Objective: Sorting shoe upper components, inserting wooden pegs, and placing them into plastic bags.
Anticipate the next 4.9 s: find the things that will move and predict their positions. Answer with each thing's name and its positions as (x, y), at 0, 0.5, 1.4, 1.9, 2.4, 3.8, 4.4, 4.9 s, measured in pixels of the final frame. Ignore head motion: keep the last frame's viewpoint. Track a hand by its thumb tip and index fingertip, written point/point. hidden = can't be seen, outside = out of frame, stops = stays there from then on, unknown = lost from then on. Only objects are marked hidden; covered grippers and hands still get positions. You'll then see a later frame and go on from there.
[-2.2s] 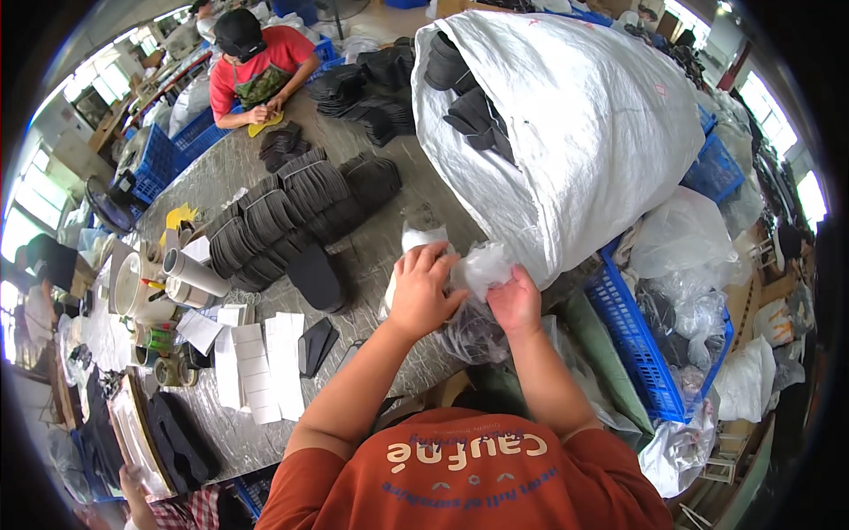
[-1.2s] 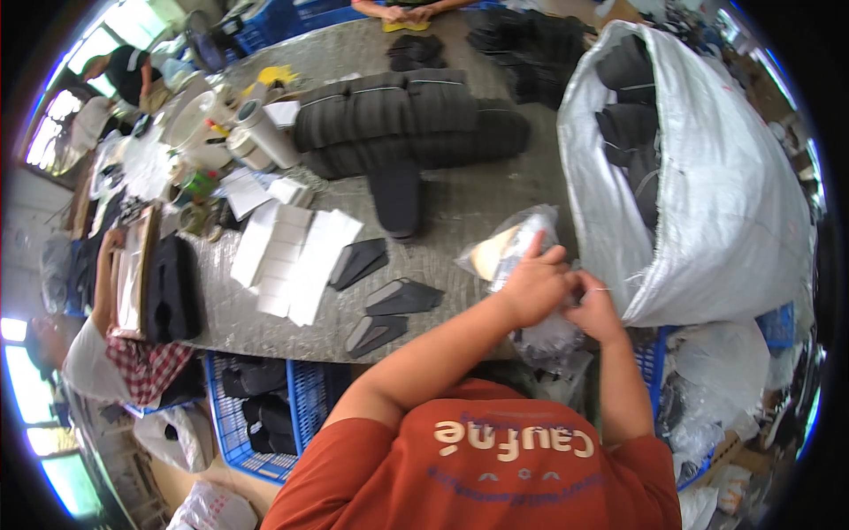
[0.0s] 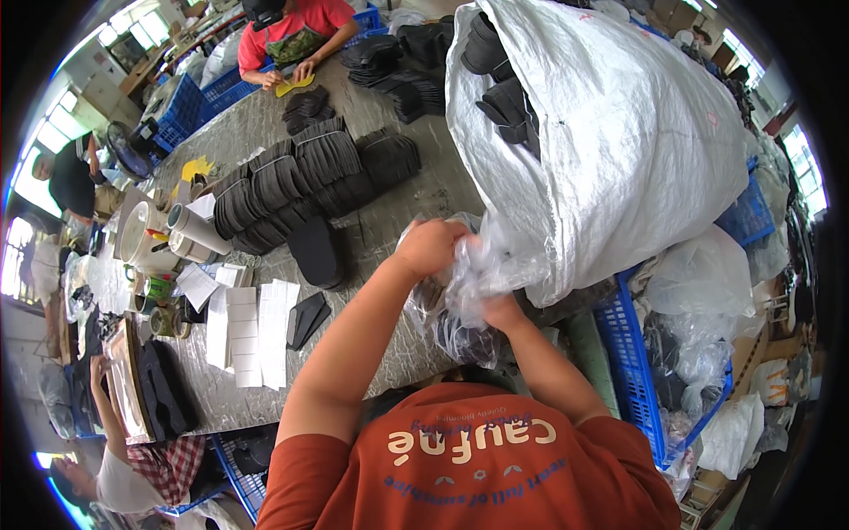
clear plastic bag of dark bundled pieces: (475, 298) (453, 293) (474, 246) (463, 256) stops
clear outer plastic bag with tan pieces: hidden hidden (376, 276) (402, 284) (409, 269) (427, 273) (440, 282) (432, 273)
translucent plastic bag of small tan strips: hidden hidden hidden hidden hidden hidden (398, 270) (400, 251)
left hand: (465, 249)/(460, 240) (435, 291)/(438, 253) (336, 267)/(342, 269) (358, 264)/(361, 269) (355, 229)/(351, 219) (467, 321)/(475, 302) (412, 321)/(401, 305) (378, 304)/(368, 283)
right hand: (462, 306)/(467, 266) (445, 281)/(432, 267) (493, 209)/(515, 186) (432, 295)/(434, 293) (459, 286)/(461, 278) (487, 259)/(470, 262) (438, 296)/(428, 279) (433, 274)/(426, 258)

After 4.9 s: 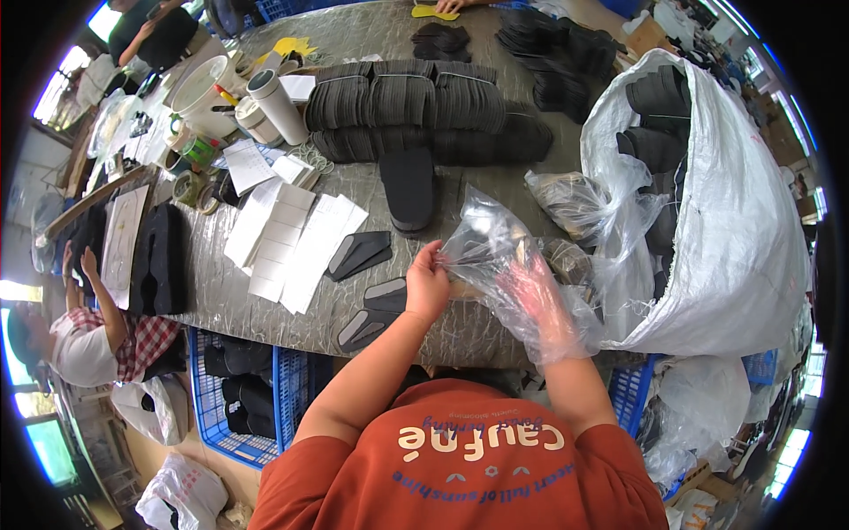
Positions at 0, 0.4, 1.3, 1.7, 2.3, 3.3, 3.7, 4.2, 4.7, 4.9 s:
clear outer plastic bag with tan pieces: (504, 265) (502, 254) (512, 247) stops
translucent plastic bag of small tan strips: (494, 232) (539, 327) (484, 329) (477, 340) (457, 359) (451, 347) (433, 353) (451, 390) (478, 399) (466, 397)
left hand: (442, 270)/(441, 245) (452, 198)/(450, 186) (474, 335)/(480, 303) (454, 357)/(466, 327) (448, 364)/(449, 350) (433, 324)/(441, 316) (431, 320)/(446, 325) (421, 385)/(451, 377) (413, 382)/(431, 368) (419, 384)/(437, 371)
right hand: (514, 270)/(510, 250) (525, 346)/(528, 317) (499, 337)/(500, 304) (486, 348)/(492, 323) (456, 369)/(466, 356) (462, 354)/(485, 321) (464, 348)/(462, 332) (489, 383)/(492, 377) (570, 407)/(556, 405) (609, 411)/(615, 378)

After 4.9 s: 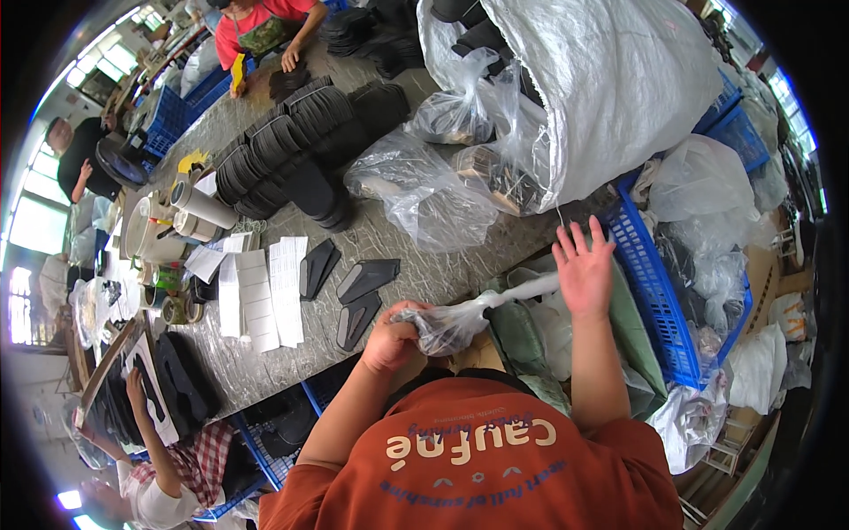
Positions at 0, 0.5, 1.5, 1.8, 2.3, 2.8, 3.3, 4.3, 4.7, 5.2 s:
translucent plastic bag of small tan strips: (458, 322) (453, 318) (500, 275) (489, 253) (503, 255) (499, 273) (513, 300) (415, 285) (421, 289) (321, 251)
left hand: (413, 336)/(419, 316) (389, 302)/(395, 275) (456, 270)/(465, 247) (375, 243)/(392, 213) (486, 292)/(500, 271) (483, 267)/(492, 257) (540, 348)/(513, 279) (256, 304)/(263, 252) (409, 311)/(423, 278) (274, 253)/(352, 196)
right hand: (596, 248)/(583, 220) (569, 322)/(549, 302) (550, 251)/(546, 217) (556, 206)/(560, 210) (486, 244)/(494, 239) (503, 232)/(498, 221) (493, 184)/(492, 201) (525, 189)/(534, 145) (392, 247)/(382, 245) (450, 195)/(469, 155)

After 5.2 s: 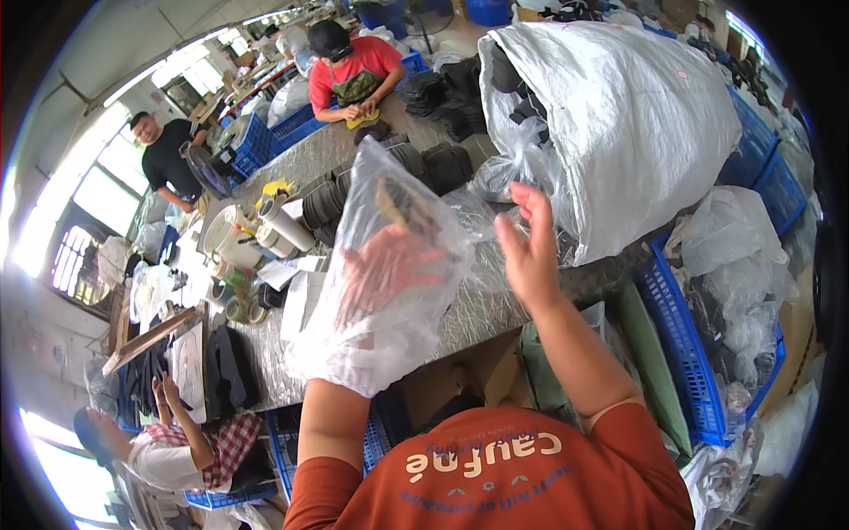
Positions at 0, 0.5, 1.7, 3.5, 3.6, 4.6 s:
translucent plastic bag of small tan strips: (385, 265) (425, 209) (437, 235) (429, 232) stops
left hand: (349, 257)/(414, 229) (434, 204)/(442, 186) (432, 225)/(428, 233) (411, 333)/(409, 324) (411, 334)/(409, 326) (401, 332)/(402, 333)
right hand: (485, 232)/(502, 204) (479, 191)/(479, 189) (445, 263)/(449, 237) (433, 319)/(434, 318) (434, 321)/(435, 320) (441, 332)/(440, 326)

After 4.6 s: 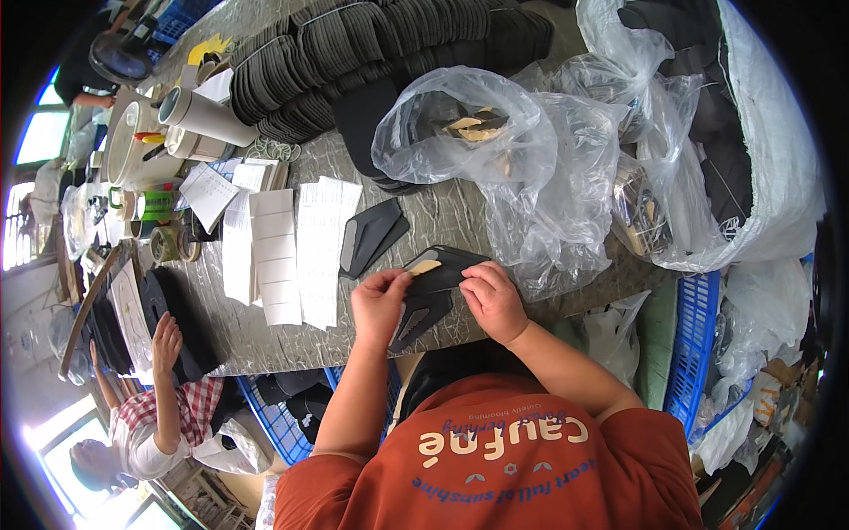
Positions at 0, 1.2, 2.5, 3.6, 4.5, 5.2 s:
translucent plastic bag of small tan strips: (467, 132) (467, 132) (483, 143) (463, 148) (478, 149) (468, 148)
small tan strip: (423, 268) (373, 298) stops
small tan and black strip: hidden hidden (452, 115) (325, 192) stops
small tan and black strip: hidden hidden hidden hidden (452, 121) (434, 142)
black shoe upper panel with grey stripe: (447, 265) (428, 235) (437, 235) stops
left hand: (404, 279)/(404, 277) (349, 281)/(348, 277) (445, 115)/(452, 122) (315, 203)/(317, 195) (425, 107)/(429, 106) (423, 142)/(430, 140)
right hand: (465, 291)/(467, 287) (457, 253)/(454, 231) (509, 139)/(497, 126) (504, 176)/(504, 172) (509, 187)/(504, 181) (506, 159)/(499, 141)

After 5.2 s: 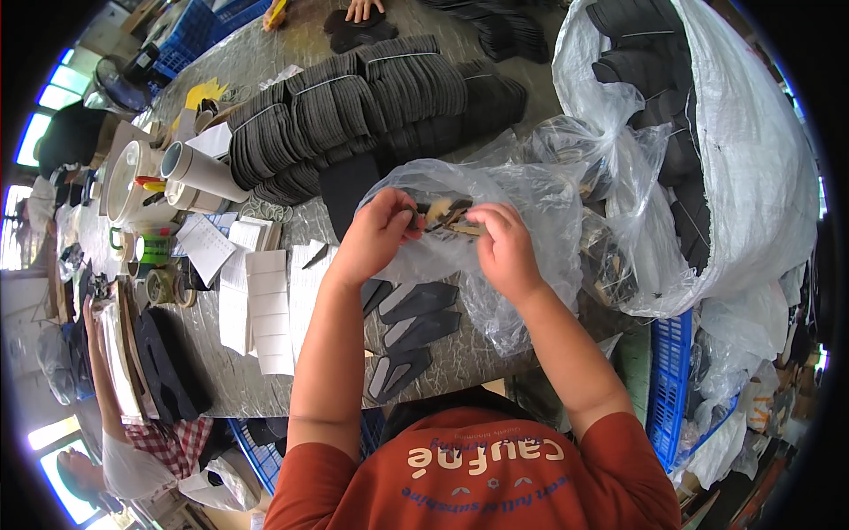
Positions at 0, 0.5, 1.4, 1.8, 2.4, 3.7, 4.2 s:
small tan and black strip: (414, 215) (409, 210) (320, 274) stops
pair of small tan and dark strips: (462, 225) (436, 211) (448, 341) (456, 346) (459, 345) (457, 335) (440, 367)
black shoe upper panel with grey stripe: (374, 291) (374, 291) (374, 291) (374, 291) (374, 291) (347, 282) (342, 295)
left hand: (404, 214)/(410, 211) (403, 202)/(410, 201) (316, 271)/(312, 269) (311, 260)/(309, 254) (302, 273)/(306, 266) (329, 292)/(327, 291) (399, 355)/(395, 344)
right hand: (479, 228)/(473, 212) (449, 220)/(447, 207) (460, 344)/(457, 337) (467, 350)/(465, 343) (470, 351)/(468, 343) (468, 342)/(464, 332) (449, 366)/(449, 357)

